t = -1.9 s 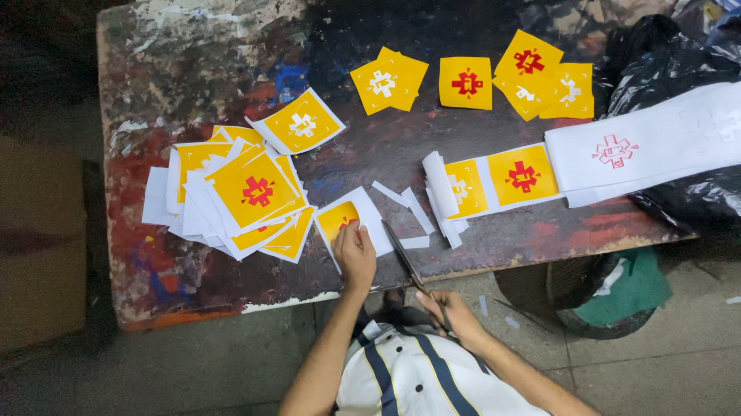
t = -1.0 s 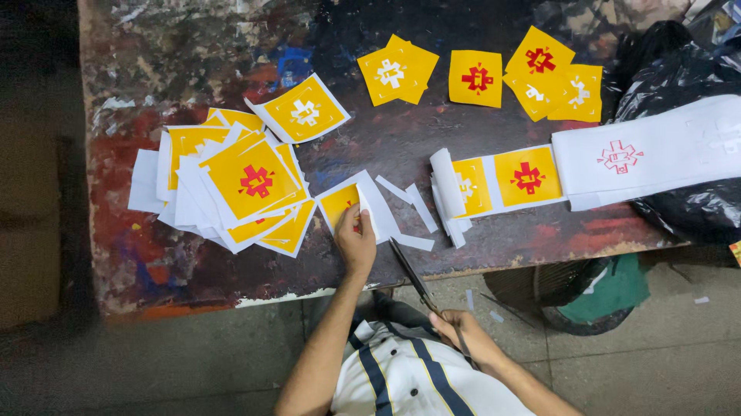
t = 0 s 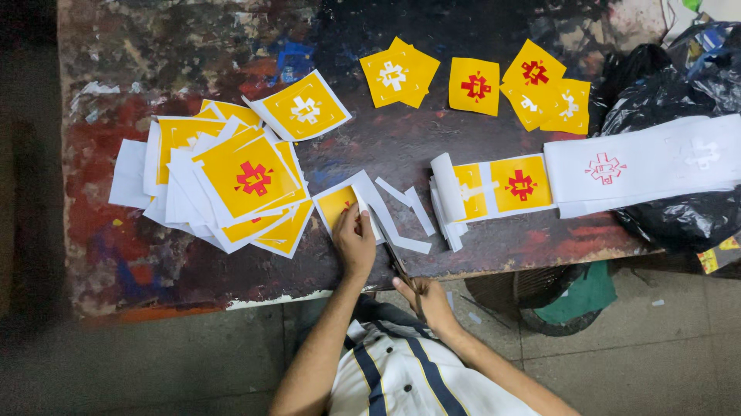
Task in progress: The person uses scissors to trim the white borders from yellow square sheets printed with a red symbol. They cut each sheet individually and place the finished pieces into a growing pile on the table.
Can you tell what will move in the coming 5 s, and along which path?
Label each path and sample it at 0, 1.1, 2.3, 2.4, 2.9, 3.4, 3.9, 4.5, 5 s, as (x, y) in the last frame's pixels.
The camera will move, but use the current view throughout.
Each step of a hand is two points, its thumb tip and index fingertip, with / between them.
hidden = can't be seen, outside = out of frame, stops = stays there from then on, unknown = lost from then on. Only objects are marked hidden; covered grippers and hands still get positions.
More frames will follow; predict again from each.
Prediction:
large metal scissors: (404, 275) (383, 224) (440, 272) (437, 275) (431, 281) (416, 283) (400, 265) (389, 252) (388, 250)
yellow square sheet with red symbol: (347, 213) (347, 209) (361, 209) (362, 209) (358, 214) (355, 213) (348, 215) stops
left hand: (365, 212)/(359, 203) (367, 212)/(363, 202) (386, 222)/(386, 214) (382, 217)/(379, 208) (377, 212)/(372, 213) (371, 215)/(366, 213) (369, 216)/(360, 200) stops
right hand: (396, 281)/(415, 304) (384, 238)/(399, 263) (449, 290)/(457, 317) (446, 292)/(454, 318) (437, 301)/(447, 324) (418, 305)/(430, 326) (396, 278)/(410, 301) (387, 263)/(399, 291) (387, 264)/(399, 289)

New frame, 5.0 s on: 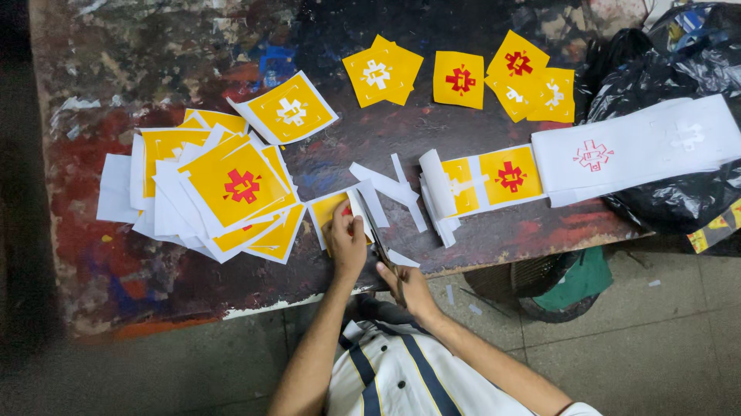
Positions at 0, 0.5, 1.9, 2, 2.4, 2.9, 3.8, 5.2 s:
large metal scissors: (381, 251) (380, 236) (410, 261) (404, 263) (405, 263) (409, 269) (392, 258) (441, 238)
yellow square sheet with red symbol: (339, 216) (340, 218) (346, 213) (346, 213) (346, 215) (343, 219) (340, 221) (359, 207)
left hand: (360, 217)/(350, 200) (361, 218)/(356, 203) (365, 217)/(361, 215) (363, 220)/(359, 219) (369, 212)/(357, 215) (358, 220)/(353, 226) (357, 218)/(352, 226) (376, 226)/(374, 221)
right hand: (381, 264)/(395, 290) (380, 252)/(392, 275) (415, 277)/(427, 299) (408, 279)/(423, 299) (408, 276)/(422, 300) (413, 287)/(429, 309) (393, 274)/(413, 295) (440, 256)/(449, 279)

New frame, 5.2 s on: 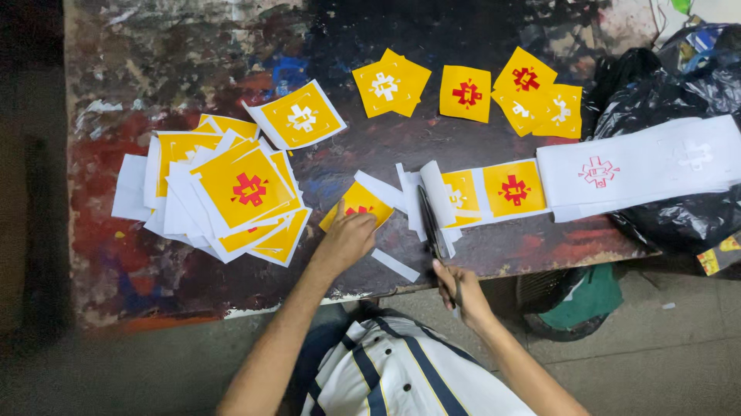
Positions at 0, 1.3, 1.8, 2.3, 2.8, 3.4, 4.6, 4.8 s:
large metal scissors: (438, 246) (411, 259) (417, 270) (405, 285) (385, 270) (378, 259) (429, 277) (431, 275)
yellow square sheet with red symbol: (358, 213) (349, 216) (341, 234) (335, 230) (335, 231) (334, 230) (359, 155) (390, 83)
left hand: (373, 233)/(372, 227) (371, 204)/(362, 202) (358, 224)/(352, 227) (347, 225)/(342, 225) (348, 225)/(343, 225) (347, 225)/(342, 225) (354, 147)/(345, 140) (370, 86)/(364, 83)
right hand: (435, 263)/(444, 287) (416, 273)/(428, 296) (423, 288)/(442, 306) (406, 307)/(423, 321) (381, 280)/(398, 301) (379, 279)/(398, 302) (437, 302)/(447, 323) (437, 298)/(447, 321)

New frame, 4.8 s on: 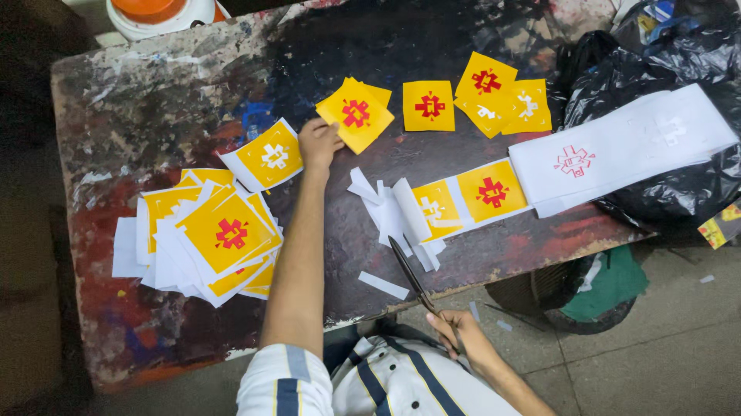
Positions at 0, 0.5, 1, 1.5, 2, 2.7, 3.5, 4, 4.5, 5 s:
large metal scissors: (423, 294) (420, 297) (420, 296) (410, 298) (396, 297) (404, 314) (383, 294) (375, 281) (369, 268) (366, 263)
yellow square sheet with white symbol: (273, 156) (277, 162) (331, 248) (331, 247) (325, 247) stops
left hand: (337, 120)/(333, 118) (303, 183)/(287, 152) (347, 262)/(342, 260) (371, 248)/(341, 238) (350, 246)/(344, 248) (349, 246)/(343, 240) (348, 246)/(343, 239) stops
right hand: (430, 316)/(444, 338) (430, 319)/(444, 339) (431, 319)/(446, 341) (418, 317)/(432, 339) (400, 312)/(414, 333) (409, 337)/(425, 359) (381, 305)/(398, 328) (373, 293)/(391, 314) (366, 282)/(385, 305) (363, 277)/(381, 299)

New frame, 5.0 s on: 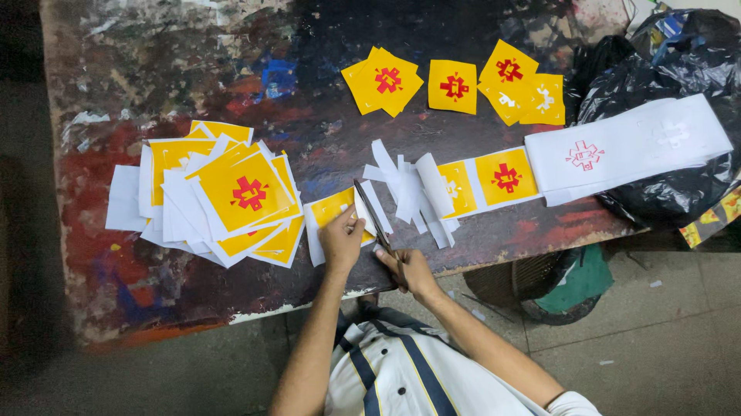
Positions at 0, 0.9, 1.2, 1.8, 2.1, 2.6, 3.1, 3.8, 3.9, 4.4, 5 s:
large metal scissors: (383, 237) (421, 257) (432, 262) (430, 266) (428, 267) (428, 267) (429, 267) (421, 275) (420, 276) (417, 287) (404, 289)
yellow square sheet with white symbol: (340, 221) (348, 192) (348, 233) (335, 213) (332, 213) (306, 211) (347, 238) (343, 230) (344, 230) (340, 230) (338, 229)
left hand: (362, 222)/(357, 207) (318, 220)/(323, 211) (367, 268)/(359, 252) (328, 234)/(332, 230) (318, 231)/(326, 225) (287, 228)/(287, 213) (388, 265)/(361, 244) (374, 241)/(367, 237) (375, 238)/(367, 237) (365, 239)/(361, 241) (364, 237)/(360, 239)

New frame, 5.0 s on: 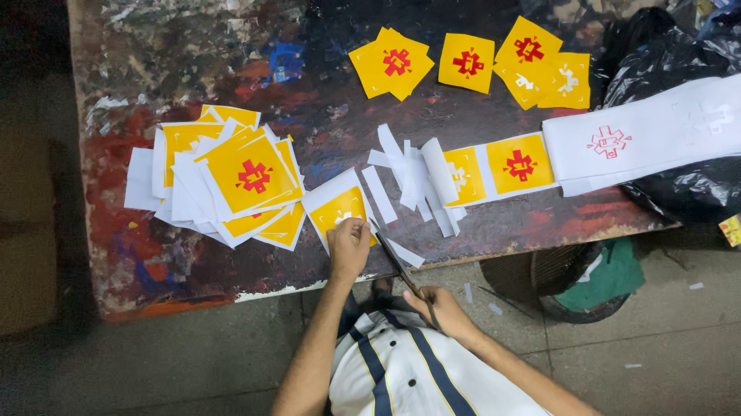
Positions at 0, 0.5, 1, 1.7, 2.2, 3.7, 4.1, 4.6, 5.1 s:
large metal scissors: (405, 277) (394, 266) (392, 265) (395, 281) (391, 270) (384, 250) (379, 241) stops
right hand: (405, 293)/(421, 313) (386, 276)/(391, 297) (387, 277)/(403, 303) (386, 290)/(404, 312) (387, 288)/(402, 309) (383, 268)/(400, 292) (377, 258)/(392, 280) (374, 254)/(390, 276) (384, 255)/(401, 278)

